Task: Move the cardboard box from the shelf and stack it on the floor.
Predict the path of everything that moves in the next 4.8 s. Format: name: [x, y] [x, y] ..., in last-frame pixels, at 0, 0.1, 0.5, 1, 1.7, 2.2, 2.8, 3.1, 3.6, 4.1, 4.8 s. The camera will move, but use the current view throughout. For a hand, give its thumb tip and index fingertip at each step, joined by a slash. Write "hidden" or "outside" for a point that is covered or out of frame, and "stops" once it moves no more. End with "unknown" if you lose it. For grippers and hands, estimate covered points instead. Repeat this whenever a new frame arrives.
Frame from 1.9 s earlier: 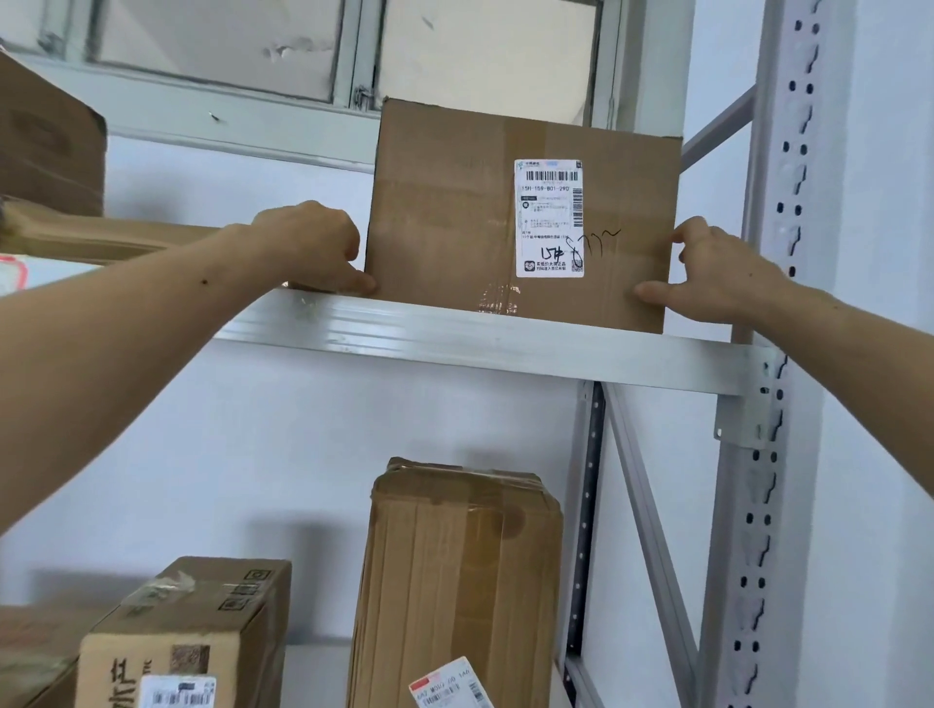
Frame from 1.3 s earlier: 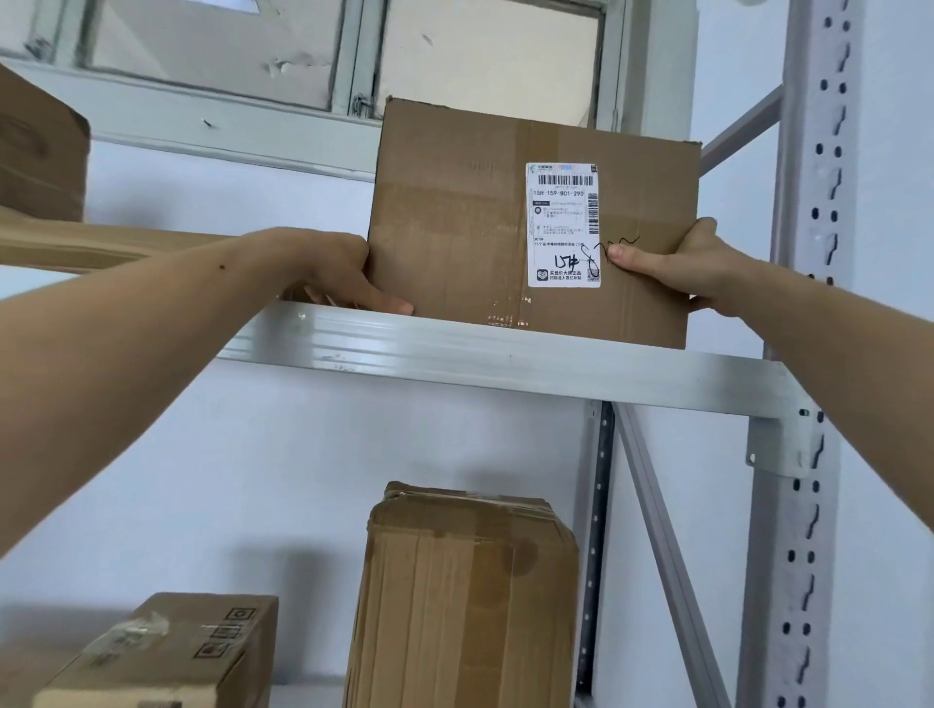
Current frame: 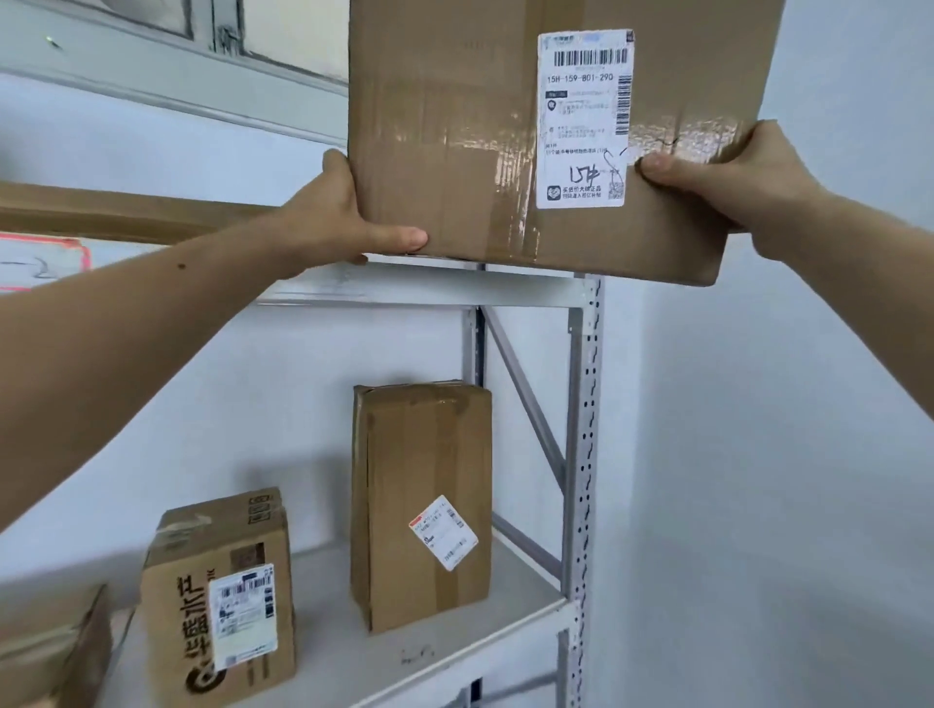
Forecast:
large taped cardboard box with handwriting: [552, 117] [586, 121] [740, 259] [842, 540] outside outside outside outside outside stops
left hand: [424, 236]/[367, 183] [448, 249]/[389, 193] [585, 394]/[513, 290] [703, 638]/[614, 507] outside outside outside outside outside outside [516, 648]/[506, 617]
right hand: [638, 160]/[668, 139] [690, 167]/[719, 148] [915, 325]/outside outside outside outside outside outside outside outside [685, 643]/[659, 605]

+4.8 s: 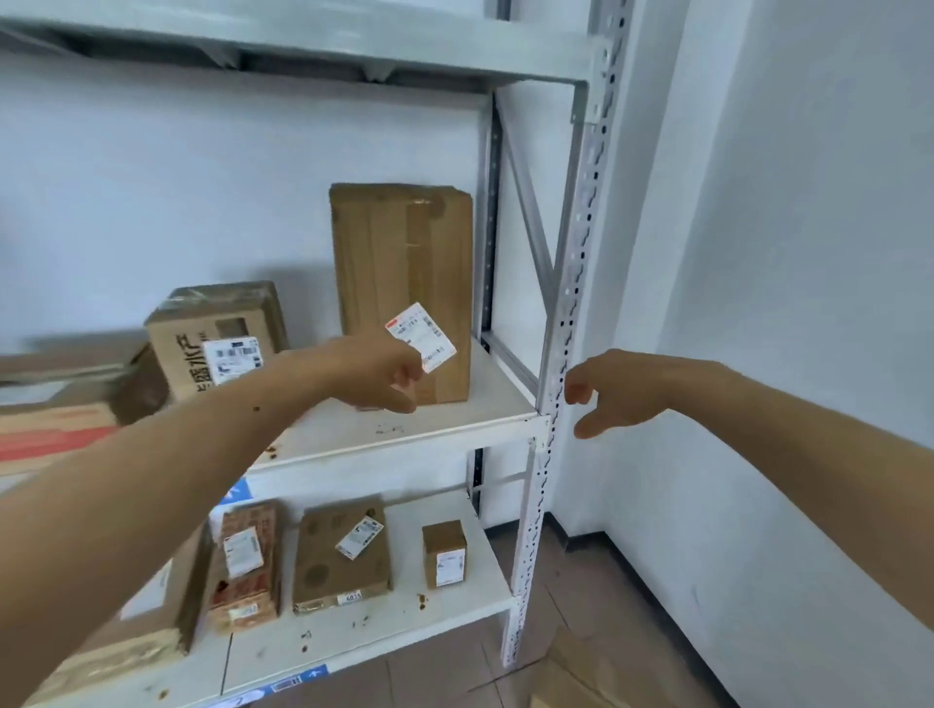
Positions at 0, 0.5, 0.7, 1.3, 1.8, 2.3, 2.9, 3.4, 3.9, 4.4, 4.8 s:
flat cardboard box with printed Chinese warning: hidden outside outside outside outside outside outside outside outside outside [590, 345]
left hand: [413, 408]/[414, 387] [73, 190]/[89, 156] outside outside outside outside outside outside outside [216, 140]/[215, 16] [449, 426]/[444, 303]
right hand: [572, 428]/[568, 399] [303, 190]/[324, 167] [191, 57]/[224, 46] outside outside outside outside outside outside [531, 26]/[621, 113] [766, 445]/[836, 457]

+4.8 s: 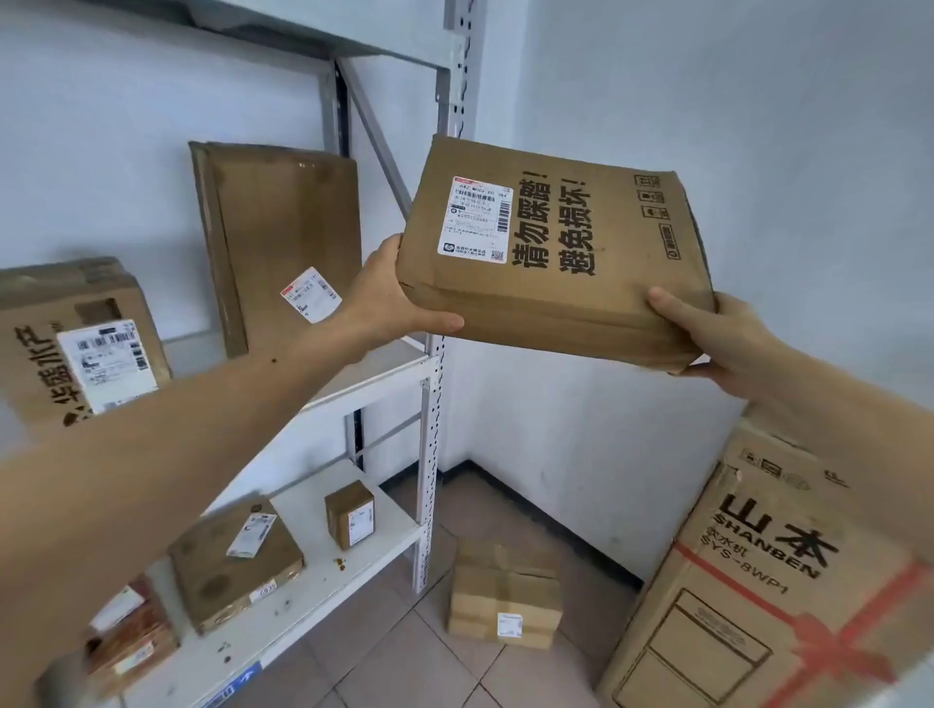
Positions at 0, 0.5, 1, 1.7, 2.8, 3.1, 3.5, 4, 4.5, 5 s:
flat cardboard box with printed Chinese warning: [555, 251] [543, 396] [528, 476] [509, 546] stops
left hand: [468, 324]/[420, 243] [490, 445]/[459, 390] [490, 518]/[472, 479] [480, 589]/[463, 558] [454, 501]/[445, 487] [439, 448]/[426, 435] [359, 353]/[337, 331] outside unknown
right hand: [642, 292]/[660, 301] [596, 433]/[614, 433] [564, 500]/[580, 502] [539, 580]/[555, 575] [537, 506]/[540, 496] [521, 442]/[516, 428] [475, 344]/[461, 323] [232, 161]/[210, 113] outside unknown

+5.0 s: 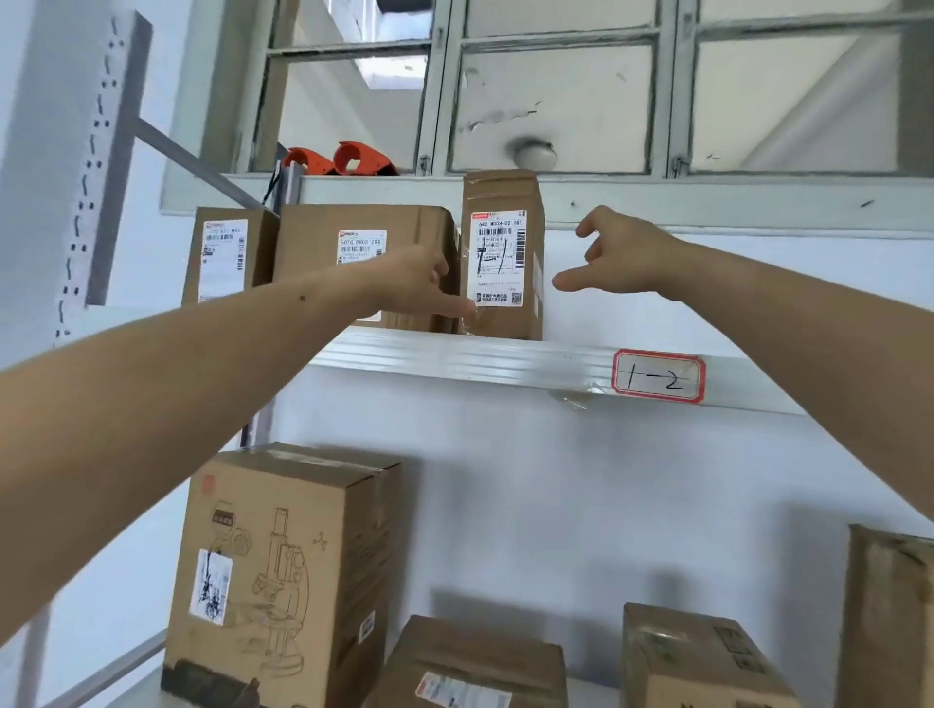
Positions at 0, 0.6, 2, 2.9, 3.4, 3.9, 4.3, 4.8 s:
narrow cardboard box with marked label: [502, 255] [501, 257] [792, 151] hidden hidden hidden hidden hidden
left hand: [476, 309]/[444, 273] [493, 308]/[480, 299] [740, 286]/[727, 206] unknown
right hand: [554, 279]/[578, 236] [506, 247]/[548, 241] [751, 161]/[816, 141] unknown

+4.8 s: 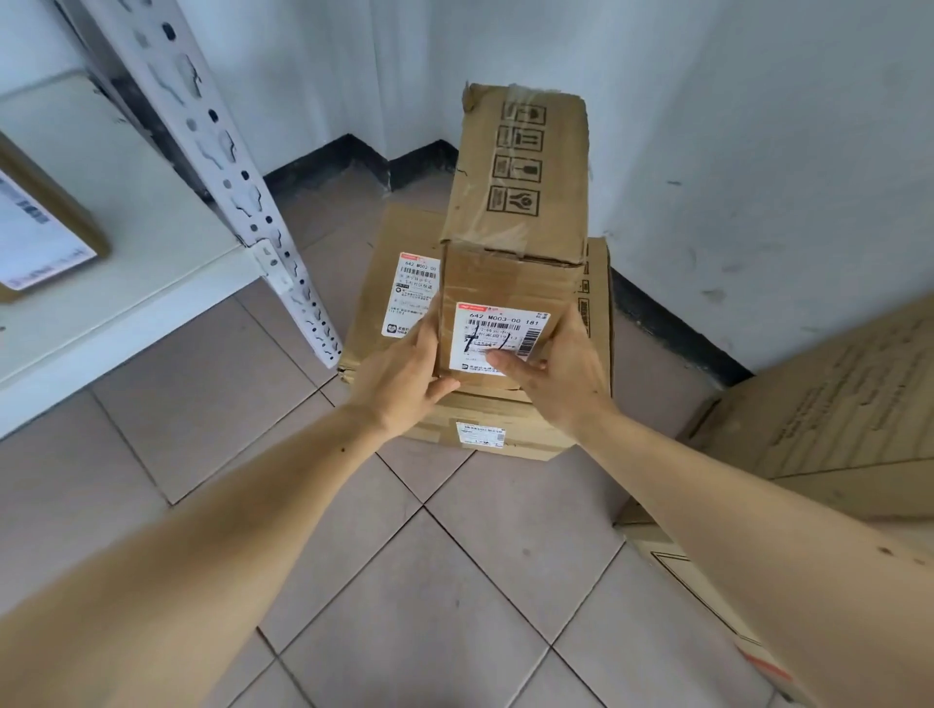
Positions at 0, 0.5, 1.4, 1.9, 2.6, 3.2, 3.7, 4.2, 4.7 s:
narrow cardboard box with marked label: [514, 245] [515, 278] stops
left hand: [456, 383]/[437, 307] [405, 361]/[405, 314] unknown
right hand: [485, 353]/[533, 298] [554, 367]/[577, 292] unknown

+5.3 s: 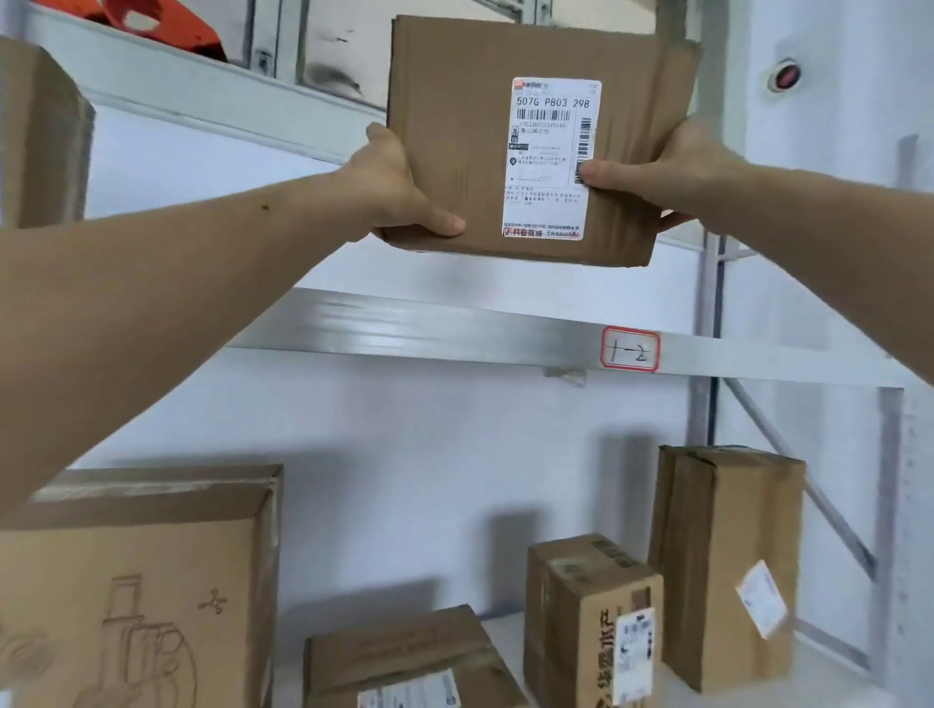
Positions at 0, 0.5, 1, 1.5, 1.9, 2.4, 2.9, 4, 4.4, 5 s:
creased medium cardboard box labeled 507G: [533, 142] outside outside outside outside outside outside outside outside hidden
left hand: [466, 223]/[401, 159] [833, 353]/[715, 271] outside outside outside outside outside outside outside outside/[539, 673]
right hand: [573, 165]/[640, 140] outside outside outside outside outside outside outside outside [733, 617]/[711, 564]

